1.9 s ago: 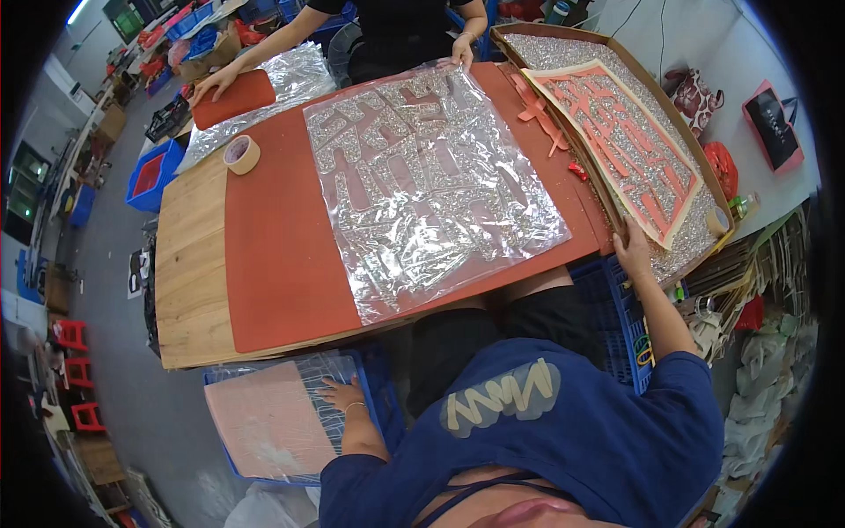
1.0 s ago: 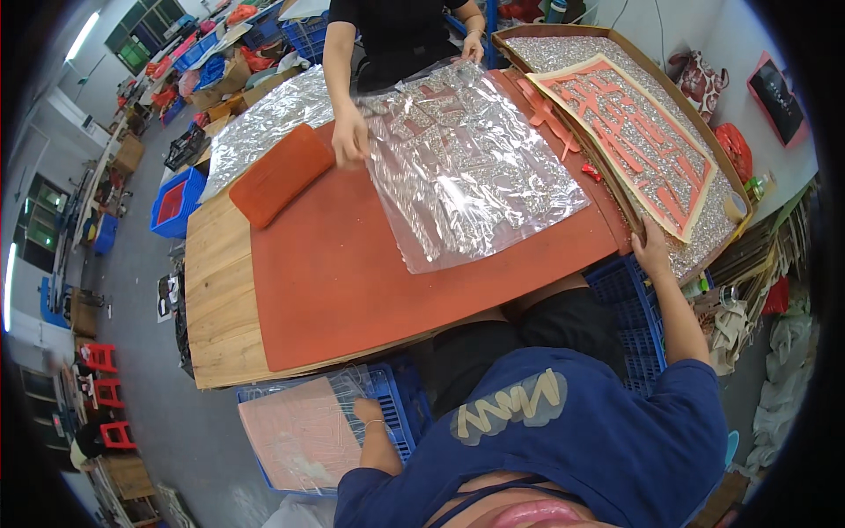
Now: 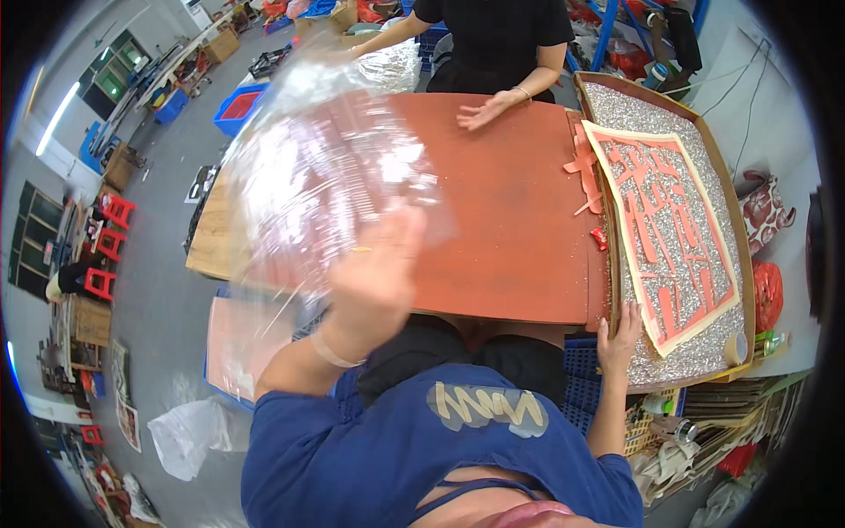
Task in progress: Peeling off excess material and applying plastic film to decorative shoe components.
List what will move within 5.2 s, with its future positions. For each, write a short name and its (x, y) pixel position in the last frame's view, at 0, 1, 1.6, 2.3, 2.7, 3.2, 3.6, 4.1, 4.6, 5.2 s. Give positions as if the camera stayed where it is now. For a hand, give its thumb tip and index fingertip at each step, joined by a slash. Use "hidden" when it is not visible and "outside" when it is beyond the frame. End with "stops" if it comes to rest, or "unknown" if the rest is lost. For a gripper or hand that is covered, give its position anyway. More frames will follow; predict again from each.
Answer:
clear sheet with white outlines: (330, 191) (441, 220) (440, 191) (445, 182) stops
left hand: (393, 258)/(416, 212) (517, 307)/(515, 278) (499, 309)/(497, 280) (495, 312)/(490, 281) (417, 230)/(394, 207) (415, 232)/(391, 211) unknown
right hand: (608, 323)/(627, 301) (624, 316)/(640, 300) (575, 277)/(582, 254) (484, 228)/(478, 216) (483, 222)/(480, 210) (488, 222)/(485, 215) (489, 220)/(486, 213) (486, 221)/(485, 212) (488, 222)/(488, 211) (449, 146)/(444, 125)

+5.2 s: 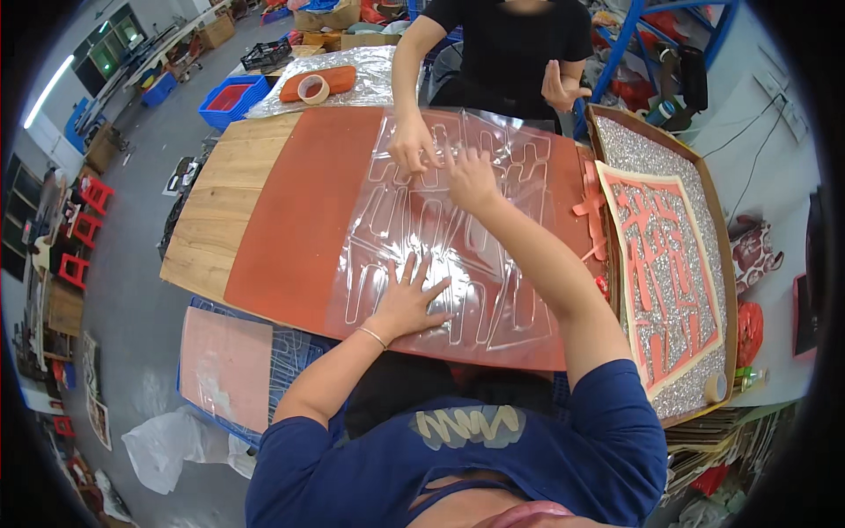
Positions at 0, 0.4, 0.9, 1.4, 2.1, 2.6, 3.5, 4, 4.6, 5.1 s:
clear plastic film: hidden hidden hidden hidden (463, 221) (457, 224) (463, 209) (443, 333) (480, 350) (473, 386)
left hand: (447, 318)/(449, 279) (433, 234)/(429, 218) (432, 143)/(420, 130) (427, 140)/(423, 122) (427, 150)/(429, 137) (416, 147)/(421, 140) (400, 172)/(397, 173) (345, 376)/(343, 371) (473, 437)/(482, 397) (450, 428)/(466, 405)
right hand: (455, 177)/(452, 153) (470, 152)/(469, 132) (458, 200)/(459, 179) (456, 233)/(452, 213) (458, 230)/(456, 211) (482, 259)/(476, 242) (540, 228)/(538, 206) (519, 411)/(509, 399) (484, 435)/(474, 425) (558, 243)/(558, 205)

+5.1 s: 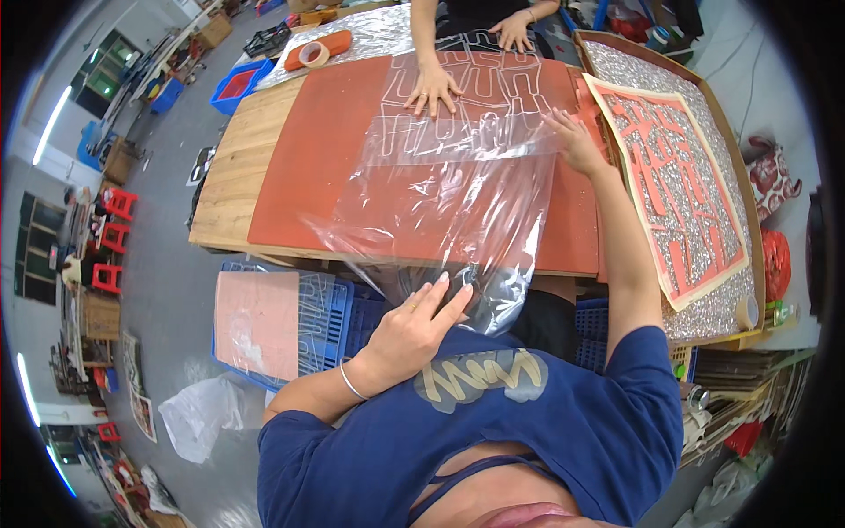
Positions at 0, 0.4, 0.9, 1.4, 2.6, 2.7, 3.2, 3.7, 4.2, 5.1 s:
clear plastic film: (442, 231) (422, 242) (370, 271) (267, 348) (254, 184) (253, 188) (263, 183) (269, 190) stops
pink cut-out stencil with taped border: (669, 185) (669, 185) (669, 185) (669, 185) (669, 185) (669, 185) (669, 185) (760, 164) (559, 75) (466, 139)
left hand: (449, 316)/(460, 286) (423, 311)/(434, 284) (275, 362)/(270, 345) (197, 452)/(197, 443) (246, 150)/(235, 143) (268, 170)/(265, 160) (319, 238)/(303, 228) (438, 225)/(427, 195) (509, 102)/(511, 79) (332, 204)/(338, 189)
right hand: (551, 149)/(542, 111) (544, 138)/(532, 120) (517, 235)/(507, 210) (341, 399)/(335, 388) (323, 183)/(326, 183) (324, 183)/(326, 183) (603, 223)/(630, 199) (772, 203)/(778, 196) (569, 175)/(565, 136) (590, 161)/(598, 134)

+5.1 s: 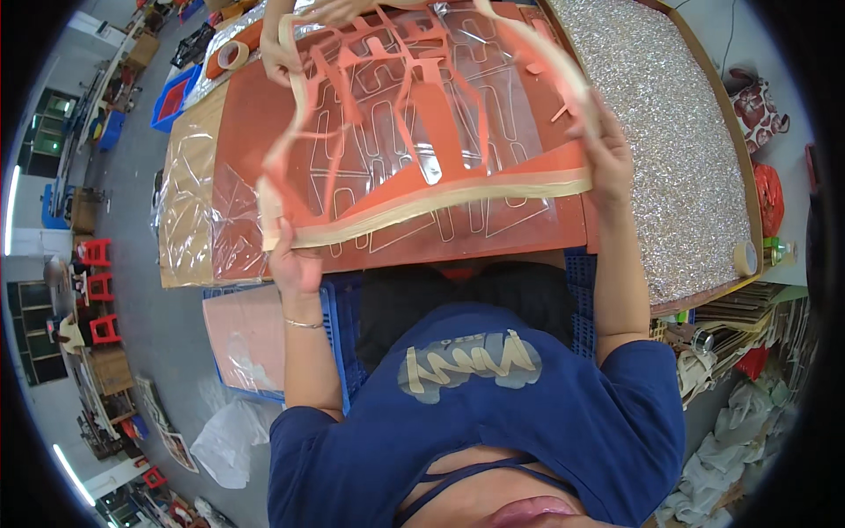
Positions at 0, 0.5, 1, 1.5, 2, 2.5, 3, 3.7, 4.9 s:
pink cut-out stencil with taped border: (422, 112) (414, 138) (417, 160) (420, 165) (423, 168) (412, 166) (411, 164) (412, 160) (431, 155)
left hand: (284, 223)/(288, 202) (283, 234)/(294, 223) (298, 254)/(302, 244) (311, 254)/(315, 249) (312, 257)/(313, 253) (306, 256)/(306, 254) (312, 257)/(315, 269) (318, 254)/(319, 265) (366, 262)/(330, 246)
right hand: (578, 128)/(584, 92) (562, 176)/(560, 149) (561, 195)/(561, 173) (564, 201)/(561, 185) (564, 206)/(558, 198) stops

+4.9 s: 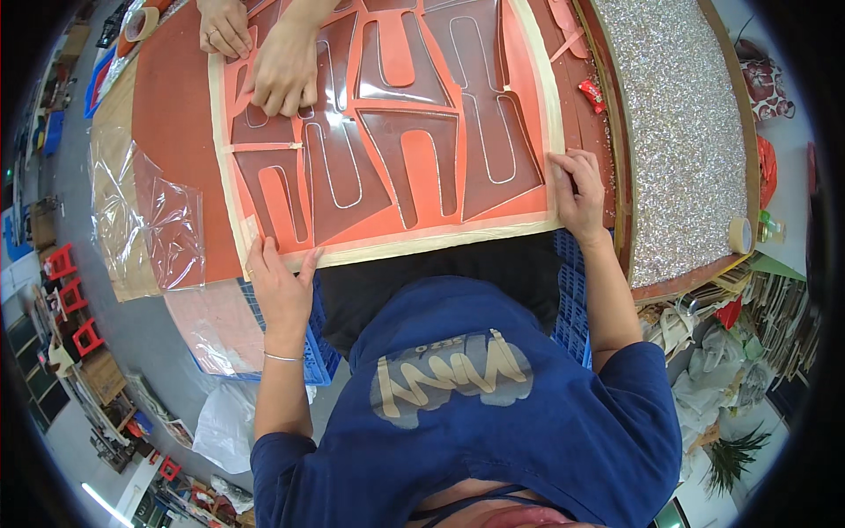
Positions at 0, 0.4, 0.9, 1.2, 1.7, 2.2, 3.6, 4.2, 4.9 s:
pink cut-out stencil with taped border: (383, 112) (379, 109) (367, 113) (358, 113) (364, 109) (352, 110) (358, 91) stops
left hand: (316, 251)/(269, 239) (318, 250)/(270, 238) (327, 252)/(272, 238) (329, 251)/(272, 240) (331, 250)/(273, 237) (333, 251)/(273, 238) (336, 249)/(279, 234) (412, 238)/(409, 214) (455, 238)/(457, 219)
right hand: (559, 167)/(555, 155) (551, 167)/(547, 155) (449, 188)/(437, 161) (431, 153)/(417, 124) (433, 138)/(442, 140) (367, 163)/(371, 153) (294, 207)/(280, 181) (347, 206)/(337, 150) (377, 150)/(380, 98)

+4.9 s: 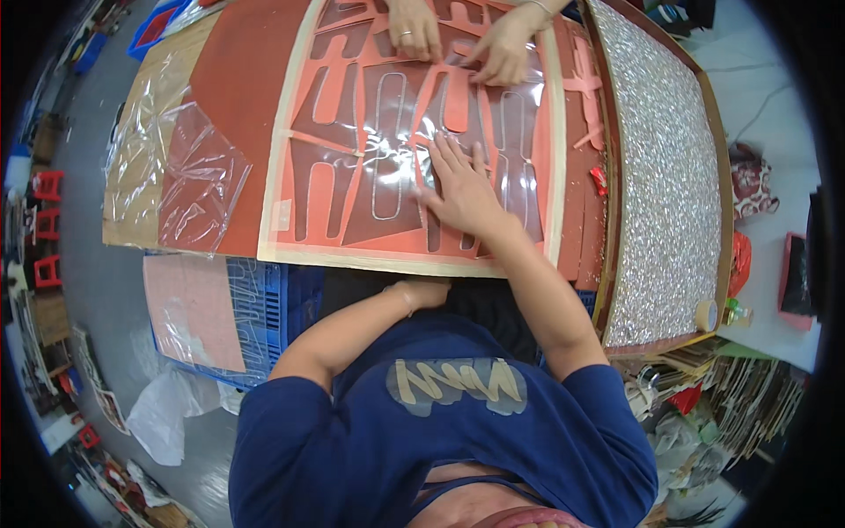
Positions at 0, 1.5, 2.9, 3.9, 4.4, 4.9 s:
long pink strip: hidden (590, 95) (590, 80) (529, 206) (521, 164) (517, 162)
left hand: (453, 285)/(458, 269) (547, 304)/(554, 244) (367, 138)/(320, 108) (522, 216)/(523, 230) (510, 217)/(510, 232) (515, 220)/(512, 246)
right hand: (422, 185)/(435, 143) (463, 179)/(482, 126) (581, 110)/(583, 113) (548, 155)/(545, 161) (516, 103)/(517, 105) (511, 100)/(513, 103)

